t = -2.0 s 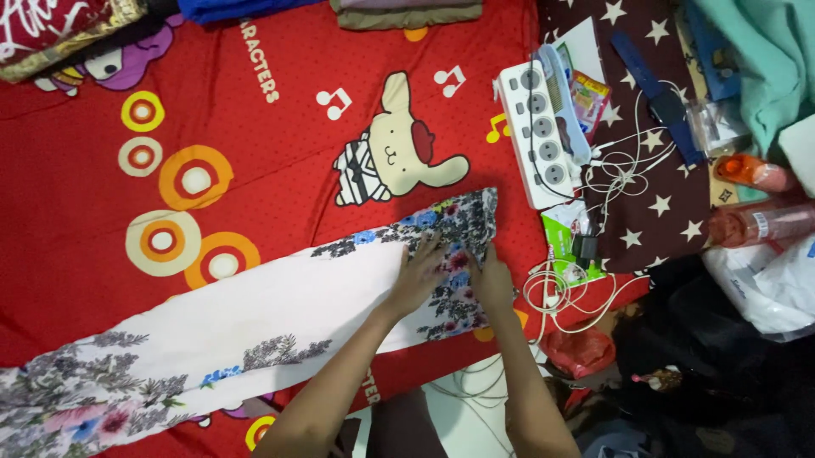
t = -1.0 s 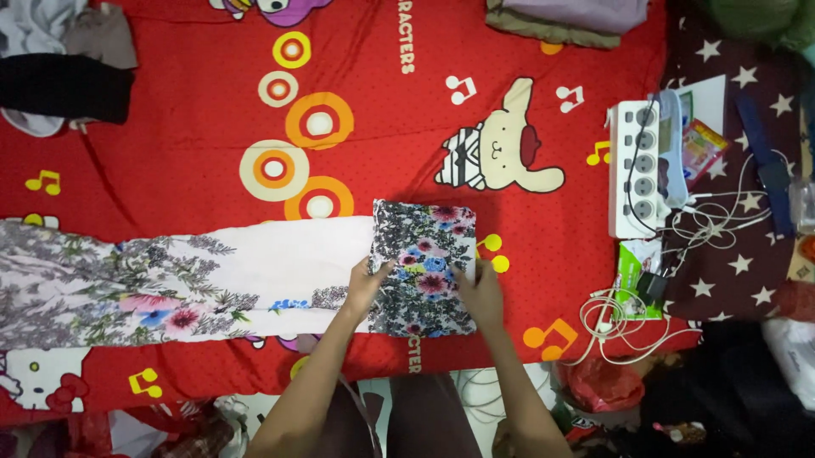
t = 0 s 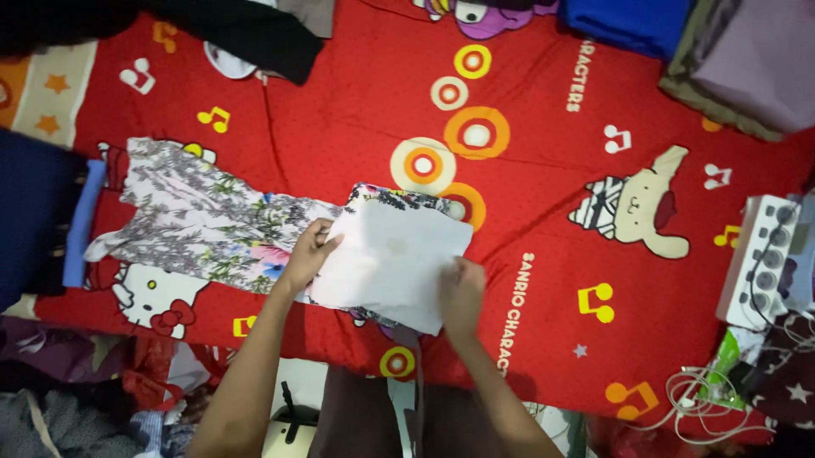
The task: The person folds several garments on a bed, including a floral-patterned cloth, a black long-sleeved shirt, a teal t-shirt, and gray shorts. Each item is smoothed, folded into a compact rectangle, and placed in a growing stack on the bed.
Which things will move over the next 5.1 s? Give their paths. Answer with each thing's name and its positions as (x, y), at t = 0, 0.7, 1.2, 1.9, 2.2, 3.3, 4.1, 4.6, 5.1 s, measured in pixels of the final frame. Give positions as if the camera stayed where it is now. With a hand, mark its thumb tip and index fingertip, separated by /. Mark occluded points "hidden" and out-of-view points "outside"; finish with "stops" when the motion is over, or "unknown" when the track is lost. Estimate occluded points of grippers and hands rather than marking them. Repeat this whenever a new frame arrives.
white floral-patterned garment: (312, 248) (309, 248) (372, 247) (280, 232) (272, 235) (364, 145) (369, 178) (382, 184) (374, 179)
left hand: (342, 238)/(339, 230) (357, 266)/(349, 240) (445, 293)/(447, 260) (219, 217)/(226, 212) (217, 224)/(208, 208) (309, 164)/(342, 165) (339, 124)/(339, 119) (359, 133)/(353, 125) (357, 107)/(351, 104)
right hand: (450, 267)/(452, 261) (437, 263)/(449, 260) (510, 259)/(513, 254) (224, 242)/(251, 211) (338, 244)/(367, 236) (322, 225)/(318, 206) (419, 156)/(432, 162) (462, 181)/(450, 186) (458, 161)/(458, 167)

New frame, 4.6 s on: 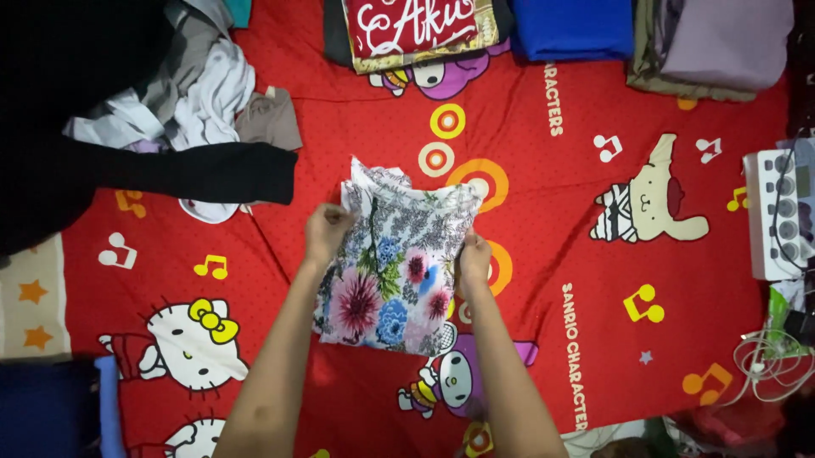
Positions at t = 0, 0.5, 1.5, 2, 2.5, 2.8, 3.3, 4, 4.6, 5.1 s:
white floral-patterned garment: (397, 261) (390, 261) (389, 280) (268, 332) outside outside outside stops
black long-sleeved shirt: (70, 114) (70, 114) (70, 114) (70, 114) (70, 114) (70, 114) (70, 114) (40, 139) (2, 216) (25, 228)
light gray garment: hidden hidden outside outside outside outside outside outside (37, 107) (40, 41)
left hand: (357, 218)/(347, 213) (348, 197)/(341, 195) (350, 289)/(344, 280) (220, 363)/(216, 356) outside outside outside (32, 284)/outside (49, 219)/(9, 200) (39, 276)/(18, 247)
right hand: (470, 230)/(459, 237) (461, 215)/(461, 218) (437, 270)/(456, 256) (299, 290)/(304, 255) outside outside (7, 371)/outside (106, 129)/(103, 122) outside/(3, 153) outside

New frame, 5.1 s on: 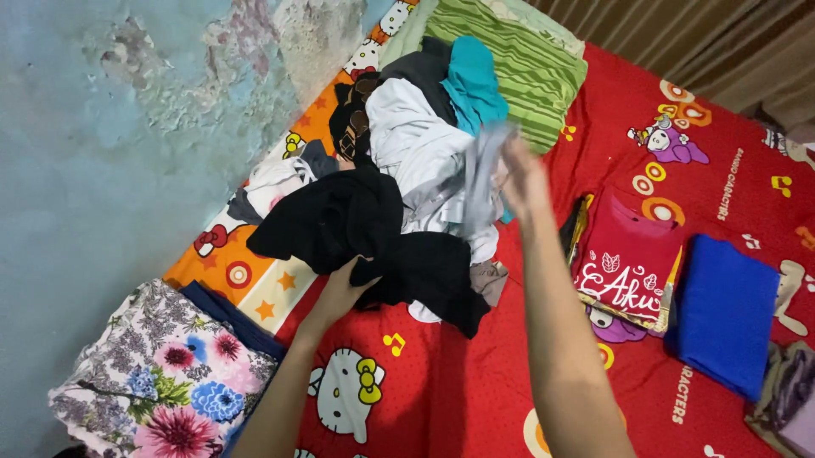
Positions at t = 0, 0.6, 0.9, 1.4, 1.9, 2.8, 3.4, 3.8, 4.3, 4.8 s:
black long-sleeved shirt: (363, 242) (361, 239) (370, 249) (452, 281) (671, 420) outside outside outside outside outside
light gray garment: (479, 178) (458, 168) stops
left hand: (376, 281)/(372, 256) (395, 287)/(391, 272) (404, 285)/(397, 268) (507, 316)/(491, 287) (772, 454)/(700, 421) outside outside/(637, 418) outside (661, 352)/(641, 331) outside
right hand: (514, 141)/(507, 130) (422, 298)/(419, 276) (454, 283)/(459, 260) (595, 310)/(614, 273) outside outside outside outside outside outside

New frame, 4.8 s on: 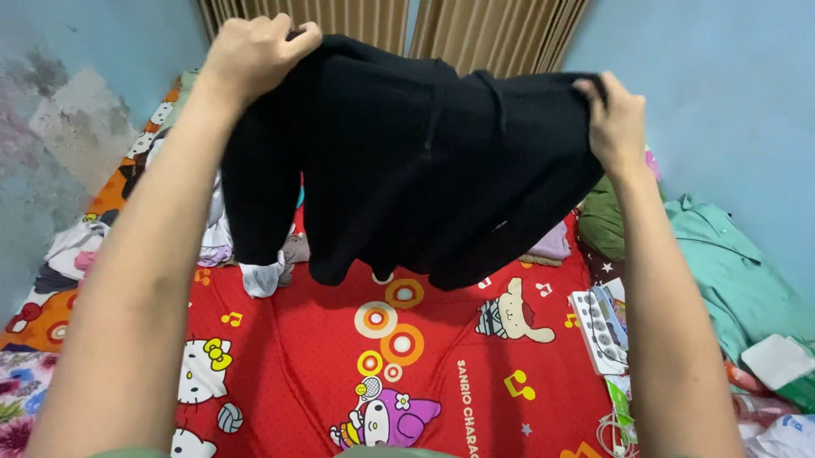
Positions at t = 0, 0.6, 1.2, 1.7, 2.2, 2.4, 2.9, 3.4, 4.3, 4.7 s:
black long-sleeved shirt: (407, 172) (408, 206) (530, 214) (591, 212) (464, 305) (446, 319) (404, 334) (397, 321) (401, 327) (410, 321)
left hand: (297, 27)/(305, 22) (293, 36)/(292, 28) (478, 77)/(476, 69) (498, 122)/(493, 117) (349, 243)/(344, 239) (325, 265)/(319, 259) (282, 278)/(282, 275) (352, 348)/(350, 323) (382, 322)/(359, 285) (377, 294)/(369, 277)
right hand: (581, 83)/(584, 87) (572, 94)/(586, 101) (707, 158)/(711, 170) (665, 211)/(665, 212) (378, 353)/(379, 347) (322, 379)/(339, 378) (278, 402)/(264, 390) (441, 350)/(438, 347) (465, 375)/(477, 347) (468, 375)/(480, 351)

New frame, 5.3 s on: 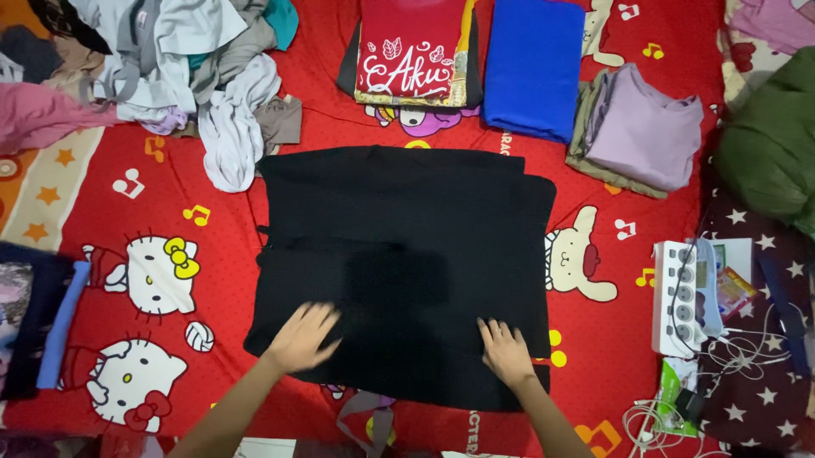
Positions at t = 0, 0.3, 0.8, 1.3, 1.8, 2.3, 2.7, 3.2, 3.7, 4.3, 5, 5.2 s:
black long-sleeved shirt: (405, 274) (403, 273) (405, 272) (400, 270) (397, 263) (396, 262) (395, 267) (398, 274) (398, 270) (397, 268) (401, 268) (399, 249)
left hand: (339, 340)/(338, 311) (312, 336)/(319, 314) (310, 328)/(311, 317) (355, 337)/(365, 323) (357, 316)/(365, 302) (340, 329)/(337, 304) (298, 328)/(305, 315) (287, 337)/(299, 325) (309, 355)/(323, 346) (319, 338)/(328, 327) (304, 325)/(302, 324) (306, 267)/(307, 263)
right hand: (486, 350)/(481, 317) (489, 334)/(478, 317) (481, 339)/(487, 318) (498, 319)/(486, 307) (534, 289)/(554, 276) (524, 295)/(539, 297) (539, 316)/(547, 326) (531, 372)/(542, 375) (520, 372)/(525, 367) (533, 341)/(567, 330) (535, 359)/(537, 324) (538, 294)/(540, 292)

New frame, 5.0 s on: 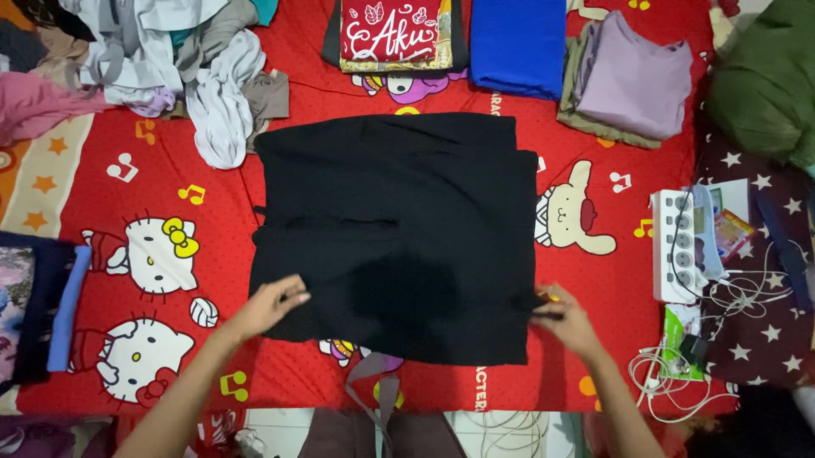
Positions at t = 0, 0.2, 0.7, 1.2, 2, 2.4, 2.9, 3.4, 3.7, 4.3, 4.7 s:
black long-sleeved shirt: (397, 238) (393, 219) (392, 211) (403, 219) (397, 211) (399, 211) (400, 205) (399, 220) (393, 220) (392, 218) (392, 231)
left hand: (304, 299)/(301, 298) (301, 242)/(302, 238) (316, 219)/(316, 218) (282, 315)/(296, 263) (236, 265)/(234, 257) (255, 288)/(249, 255) (330, 244)/(320, 231) (297, 174)/(285, 141) (286, 158)/(290, 155) (273, 171)/(274, 165) (257, 211)/(268, 207)
right hand: (536, 321)/(536, 287) (536, 256)/(538, 255) (510, 222)/(529, 209) (482, 305)/(487, 290) (537, 228)/(544, 215) (509, 247)/(511, 220) (442, 254)/(449, 220) (477, 188)/(479, 170) (496, 167)/(496, 169) (510, 172)/(513, 172) (520, 208)/(526, 198)

